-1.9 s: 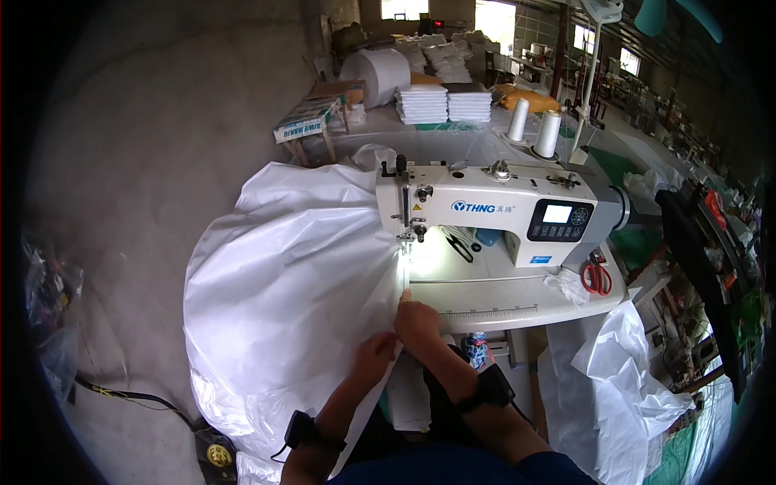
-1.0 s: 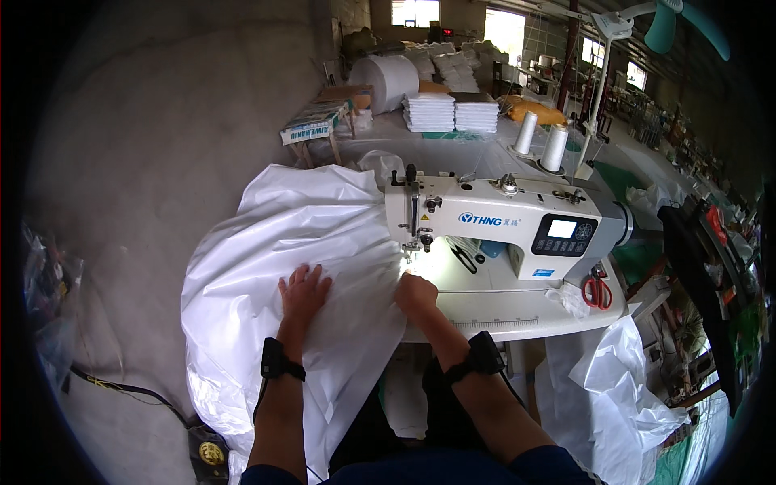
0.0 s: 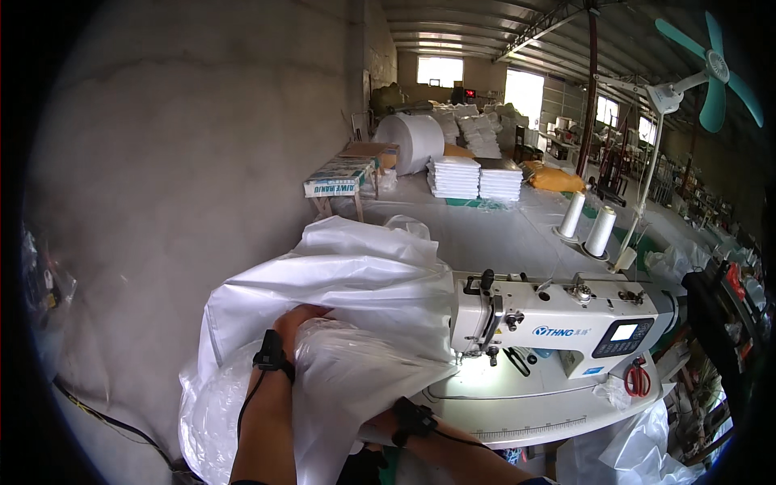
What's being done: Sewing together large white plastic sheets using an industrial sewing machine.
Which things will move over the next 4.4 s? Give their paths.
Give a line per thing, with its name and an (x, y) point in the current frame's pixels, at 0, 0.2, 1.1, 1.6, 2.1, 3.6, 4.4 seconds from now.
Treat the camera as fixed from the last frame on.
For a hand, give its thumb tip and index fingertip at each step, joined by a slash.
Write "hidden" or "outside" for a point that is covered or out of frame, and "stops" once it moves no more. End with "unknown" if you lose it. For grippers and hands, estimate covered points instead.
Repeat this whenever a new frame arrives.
large white plastic sheet with clear liner: (318, 339) (313, 338) (278, 399) (300, 435) (300, 434) (313, 404) (317, 419)
left hand: (322, 323)/(323, 316) (301, 300)/(302, 296) (331, 471)/(323, 463) outside (259, 414)/(255, 405) (331, 400)/(318, 379) (388, 468)/(378, 448)
right hand: (330, 389)/(326, 373) (316, 377)/(313, 358) outside outside outside outside (433, 473)/(431, 469)

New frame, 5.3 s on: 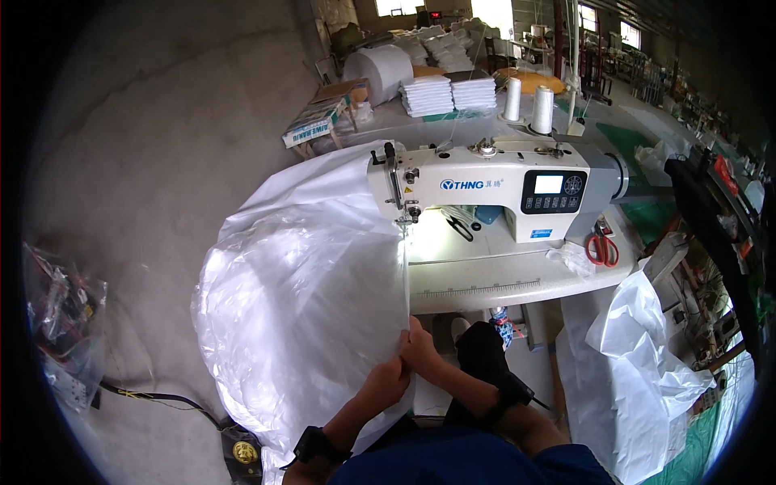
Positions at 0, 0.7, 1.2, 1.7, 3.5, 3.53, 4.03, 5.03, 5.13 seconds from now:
large white plastic sheet with clear liner: (306, 291) (304, 283) (308, 267) (302, 272) (304, 301) (299, 299) (314, 289) (326, 317) (327, 311)
left hand: (406, 368)/(403, 367) (321, 289)/(313, 274) (331, 253)/(321, 241) (346, 251)/(340, 242) (334, 383)/(329, 374) (356, 376)/(348, 364) (426, 366)/(419, 368) (439, 472)/(438, 446) (443, 450)/(437, 417)
right hand: (403, 331)/(405, 317) (405, 329)/(411, 302) (410, 289)/(413, 270) (393, 303)/(399, 303) (442, 365)/(454, 348) (435, 361)/(446, 346) (431, 385)/(424, 389) (446, 395)/(433, 389) (451, 395)/(437, 386)

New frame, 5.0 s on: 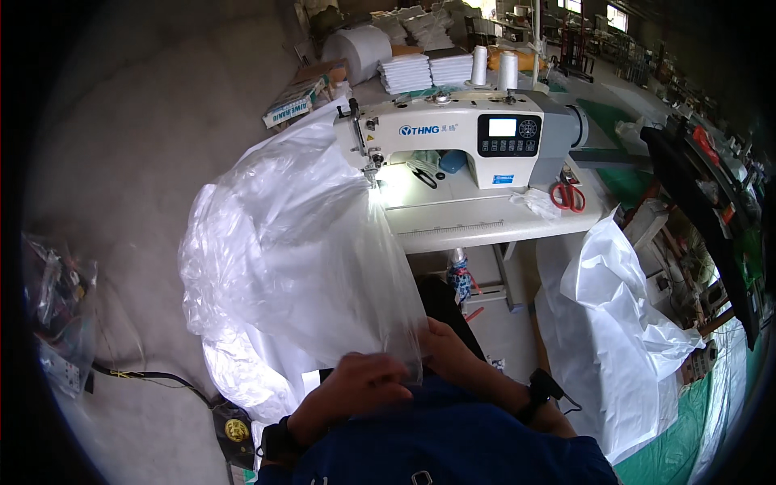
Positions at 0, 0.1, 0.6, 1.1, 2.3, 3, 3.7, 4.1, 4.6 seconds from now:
large white plastic sheet with clear liner: (293, 249) (296, 248) (290, 253) (287, 250) (278, 205) (269, 193) stops
left hand: (406, 407)/(403, 379) (408, 382)/(398, 343) (415, 376)/(420, 365) (265, 386)/(260, 372) (255, 265)/(244, 240) (268, 226)/(259, 212) (371, 216)/(372, 210) (377, 210)/(377, 199) (372, 202)/(373, 199)
right hand: (412, 330)/(400, 326) (417, 330)/(404, 323) (419, 327)/(406, 324) (411, 364)/(398, 336) (379, 261)/(383, 240) (379, 215)/(383, 206) (378, 214)/(380, 207) (381, 202)/(389, 203) (379, 203)/(381, 202)

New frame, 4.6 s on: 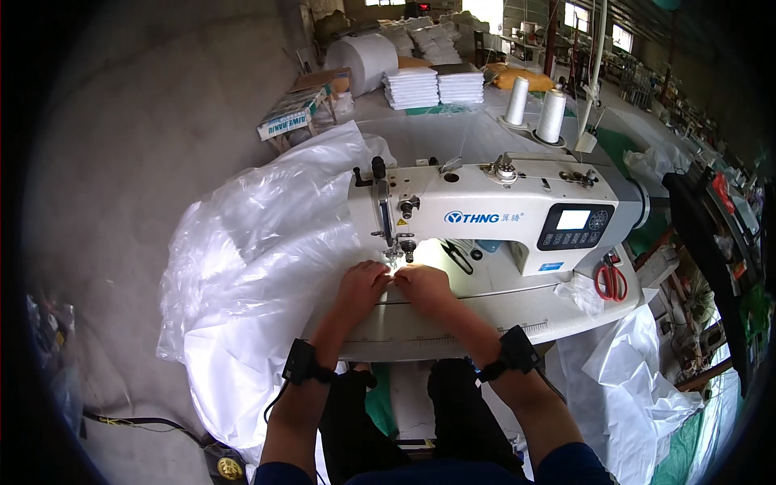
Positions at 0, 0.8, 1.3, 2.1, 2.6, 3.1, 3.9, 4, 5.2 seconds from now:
large white plastic sheet with clear liner: (263, 267) (253, 277) (254, 275) (250, 310) (273, 320) (270, 357) (264, 366) (264, 363) (271, 360)
left hand: (388, 281)/(389, 276) (385, 273)/(377, 272) (382, 264)/(375, 261) (363, 399)/(358, 393) (314, 264)/(309, 251) (191, 345)/(180, 340) (363, 389)/(359, 388) (368, 392)/(364, 390) (396, 437)/(385, 431)
right hand: (396, 281)/(397, 278) (400, 286)/(400, 283) (400, 289)/(400, 280) (367, 379)/(355, 383) (456, 416)/(454, 416) outside/(351, 479) (385, 405)/(379, 405) (385, 404)/(380, 404) (396, 389)/(397, 365)

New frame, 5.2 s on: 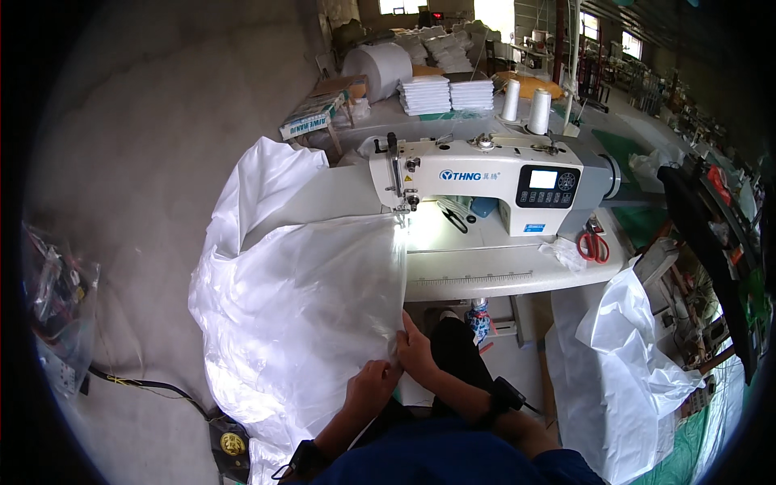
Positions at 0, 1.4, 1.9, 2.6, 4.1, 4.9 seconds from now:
large white plastic sheet with clear liner: (295, 297) (292, 285) (295, 303) (302, 297) (290, 294) (295, 259)
left hand: (398, 374)/(388, 369) (356, 416)/(349, 414) (384, 439)/(384, 432) (403, 380)/(399, 386) (209, 383)/(214, 380) (396, 257)/(388, 239)
right hand: (400, 332)/(403, 310) (384, 336)/(391, 324) (394, 379)/(391, 377) (412, 377)/(406, 373) (394, 298)/(395, 284) (402, 317)/(404, 320)

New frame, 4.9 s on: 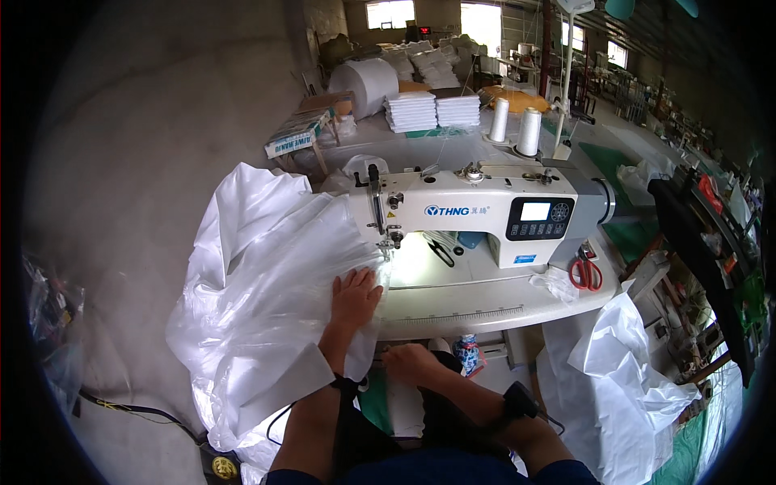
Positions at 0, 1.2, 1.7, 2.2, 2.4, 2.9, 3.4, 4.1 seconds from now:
large white plastic sheet with clear liner: (273, 297) (252, 295) (268, 300) (282, 318) (281, 317) (286, 315) (276, 323) (285, 314)
black thread snips: (440, 252) (375, 263) (442, 275) stops
left hand: (376, 293)/(367, 274) (334, 272)/(334, 268) (358, 326)/(356, 324) (377, 286)/(373, 271) (380, 287)/(373, 268) (389, 281)/(374, 255) (385, 287)/(367, 267) unknown
right hand: (384, 355)/(387, 358) (382, 286)/(382, 274) (415, 304)/(432, 306) (387, 395)/(376, 394) (395, 394)/(395, 385) (402, 386)/(401, 358) (412, 381)/(412, 355) (392, 347)/(391, 323)

